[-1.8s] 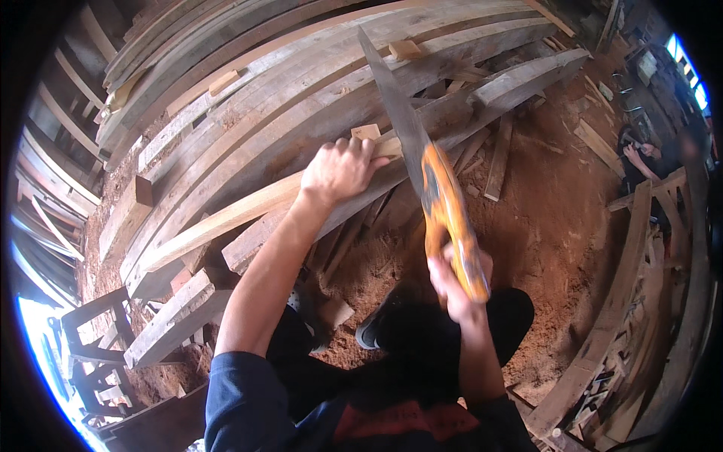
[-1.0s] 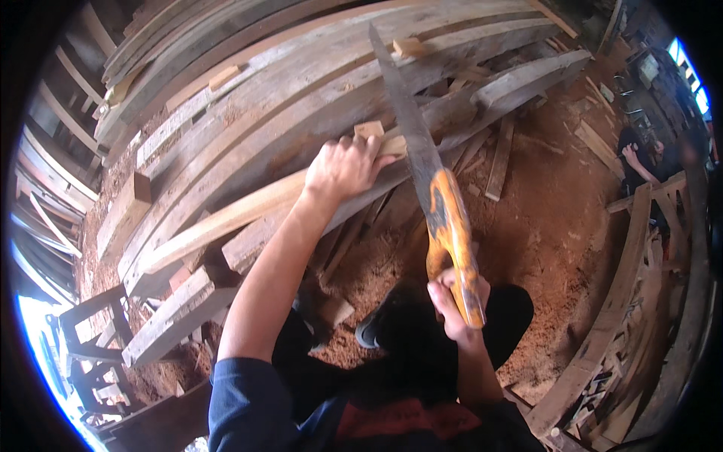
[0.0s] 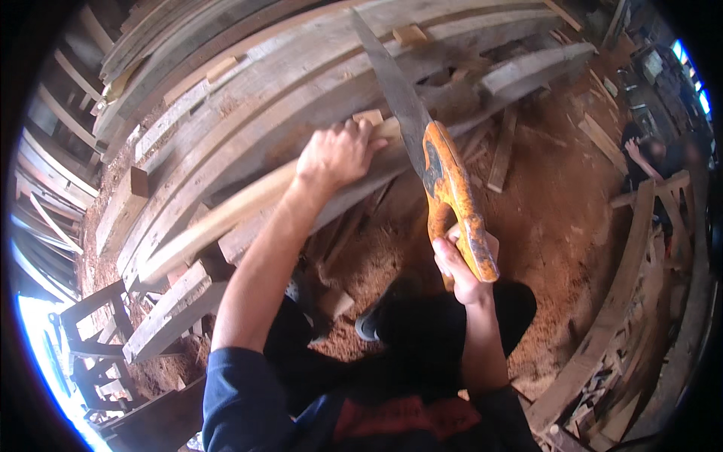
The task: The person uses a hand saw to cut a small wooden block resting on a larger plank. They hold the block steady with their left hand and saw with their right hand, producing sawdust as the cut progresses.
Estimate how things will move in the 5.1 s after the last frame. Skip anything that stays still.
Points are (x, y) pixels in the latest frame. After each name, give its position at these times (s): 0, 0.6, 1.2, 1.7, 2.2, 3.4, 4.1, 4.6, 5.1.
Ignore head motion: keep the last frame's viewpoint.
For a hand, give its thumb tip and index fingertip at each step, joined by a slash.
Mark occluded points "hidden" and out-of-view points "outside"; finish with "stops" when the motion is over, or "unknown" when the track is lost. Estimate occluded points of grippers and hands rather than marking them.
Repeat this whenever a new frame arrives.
hand saw with orange handle: (425, 147) (430, 159) (430, 162) (432, 167) (429, 168) (423, 146) (438, 187) (431, 170) (435, 171)
right hand: (430, 251)/(444, 264) (441, 265)/(452, 274) (442, 276)/(454, 282) (435, 285)/(445, 290) (435, 283)/(443, 287) (436, 248)/(450, 257) (433, 302)/(446, 306) (441, 287)/(450, 290) (452, 288)/(458, 290)

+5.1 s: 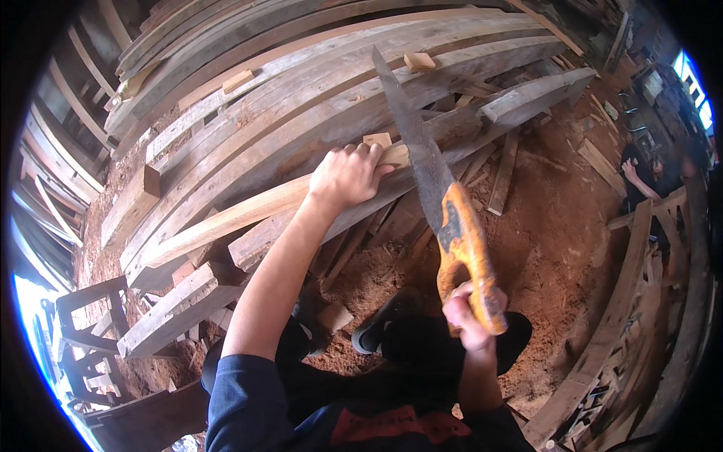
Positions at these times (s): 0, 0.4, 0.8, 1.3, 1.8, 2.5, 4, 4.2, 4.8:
hand saw with orange handle: (436, 189) (433, 187) (432, 189) (433, 191) (432, 181) (431, 181) (418, 156) (432, 195) (437, 225)
right hand: (450, 298)/(456, 300) (442, 303)/(447, 304) (437, 302)/(450, 303) (429, 301)/(442, 304) (420, 279)/(433, 283) (436, 291)/(447, 292) (421, 258)/(435, 266) (430, 308)/(443, 312) (438, 345)/(453, 353)

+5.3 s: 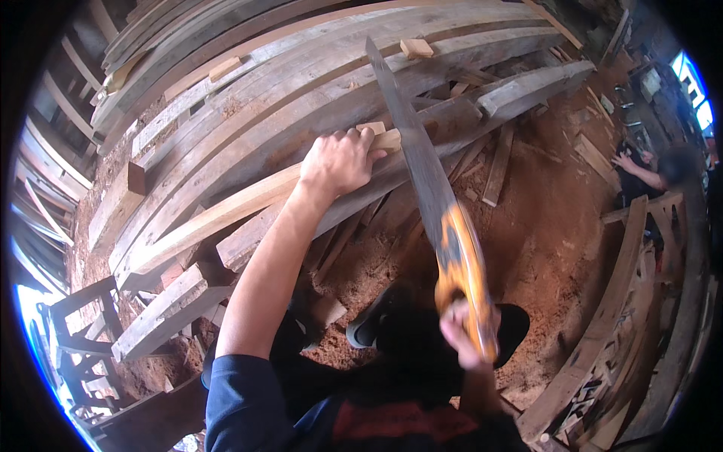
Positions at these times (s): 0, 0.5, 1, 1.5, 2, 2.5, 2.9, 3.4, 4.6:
hand saw with orange handle: (435, 198) (430, 182) (426, 165) (442, 222) (450, 245) (446, 246) (439, 197) (441, 224) (446, 232)
right hand: (439, 323)/(452, 326) (439, 301)/(450, 307) (427, 276)/(441, 284) (435, 341)/(448, 346) (445, 373)/(454, 378) (439, 372)/(449, 376) (451, 316)/(459, 318) (438, 354)/(451, 351) (448, 358)/(462, 357)

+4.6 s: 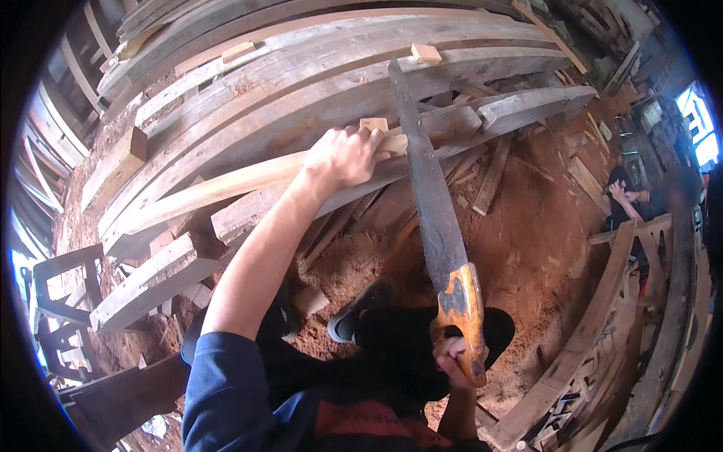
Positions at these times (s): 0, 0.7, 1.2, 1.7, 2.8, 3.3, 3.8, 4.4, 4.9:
hand saw with orange handle: (439, 224) (438, 226) (430, 165) (435, 162) (494, 179) (446, 181) stops
left hand: (384, 155)/(368, 141) (387, 151)/(372, 134) (388, 162)/(370, 149) (393, 160)/(378, 144) (390, 136)/(367, 129) (389, 144)/(366, 133) (387, 151)/(372, 137) stops
right hand: (432, 349)/(445, 349) (423, 359)/(439, 360) (411, 272)/(424, 278) (421, 271)/(434, 275) (477, 296)/(487, 298) (432, 314)/(451, 311) (439, 309)/(455, 310) (446, 309)/(461, 310) (444, 310)/(461, 311)

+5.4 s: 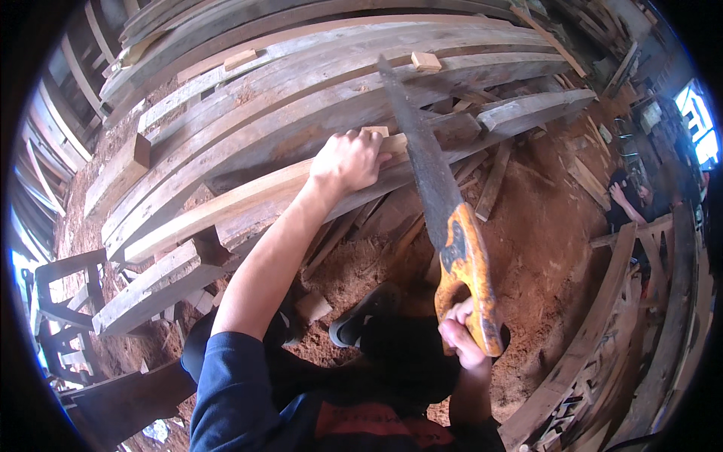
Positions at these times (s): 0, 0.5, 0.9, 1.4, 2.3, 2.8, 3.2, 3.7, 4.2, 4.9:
hand saw with orange handle: (443, 203) (435, 211) (434, 201) (435, 213) (439, 212) (425, 183) (433, 219) (424, 175) (417, 177) (422, 174)
long pale wooden beam: (262, 191) (262, 182) (263, 186) (267, 180) (271, 180) (267, 181) (270, 179) (266, 173) (267, 161) (265, 160)
left hand: (385, 157)/(370, 143) (386, 160)/(372, 143) (389, 158)/(370, 143) (384, 161)/(366, 144) (388, 158)/(370, 141) (388, 164)/(371, 146) (389, 163)/(373, 147) (385, 154)/(367, 138) (384, 155)/(369, 136) (375, 139)/(366, 130)
right hand: (445, 325)/(459, 326) (429, 333)/(445, 335) (429, 324)/(436, 324) (427, 329)/(436, 332) (432, 325)/(440, 325) (415, 295)/(425, 300) (412, 333)/(422, 338) (411, 279)/(424, 291) (395, 282)/(406, 288) (402, 279)/(418, 291)

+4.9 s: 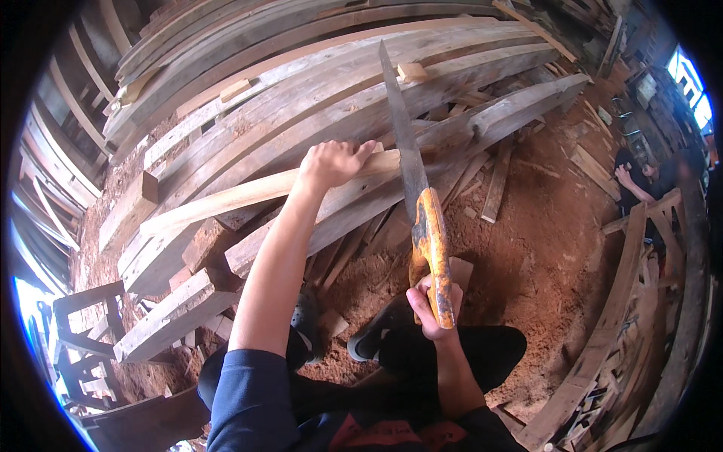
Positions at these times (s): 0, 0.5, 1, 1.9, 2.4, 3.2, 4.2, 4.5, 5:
hand saw with orange handle: (416, 185) (415, 186) (416, 187) (420, 194) (414, 183) (424, 222) (419, 211) (411, 156) (422, 213)
left hand: (369, 156)/(359, 148) (351, 152)/(359, 141) (351, 151)/(335, 155) (345, 160)/(340, 157) (350, 158)/(339, 157) (345, 158)/(340, 157) (350, 156)/(340, 158) (352, 157)/(339, 160) (341, 155)/(334, 155)
right hand: (407, 290)/(424, 300) (409, 290)/(426, 301) (411, 291)/(422, 296) (411, 307)/(424, 313) (411, 295)/(424, 298) (414, 334)/(427, 336) (411, 316)/(424, 321) (405, 257)/(420, 267) (412, 325)/(425, 325)

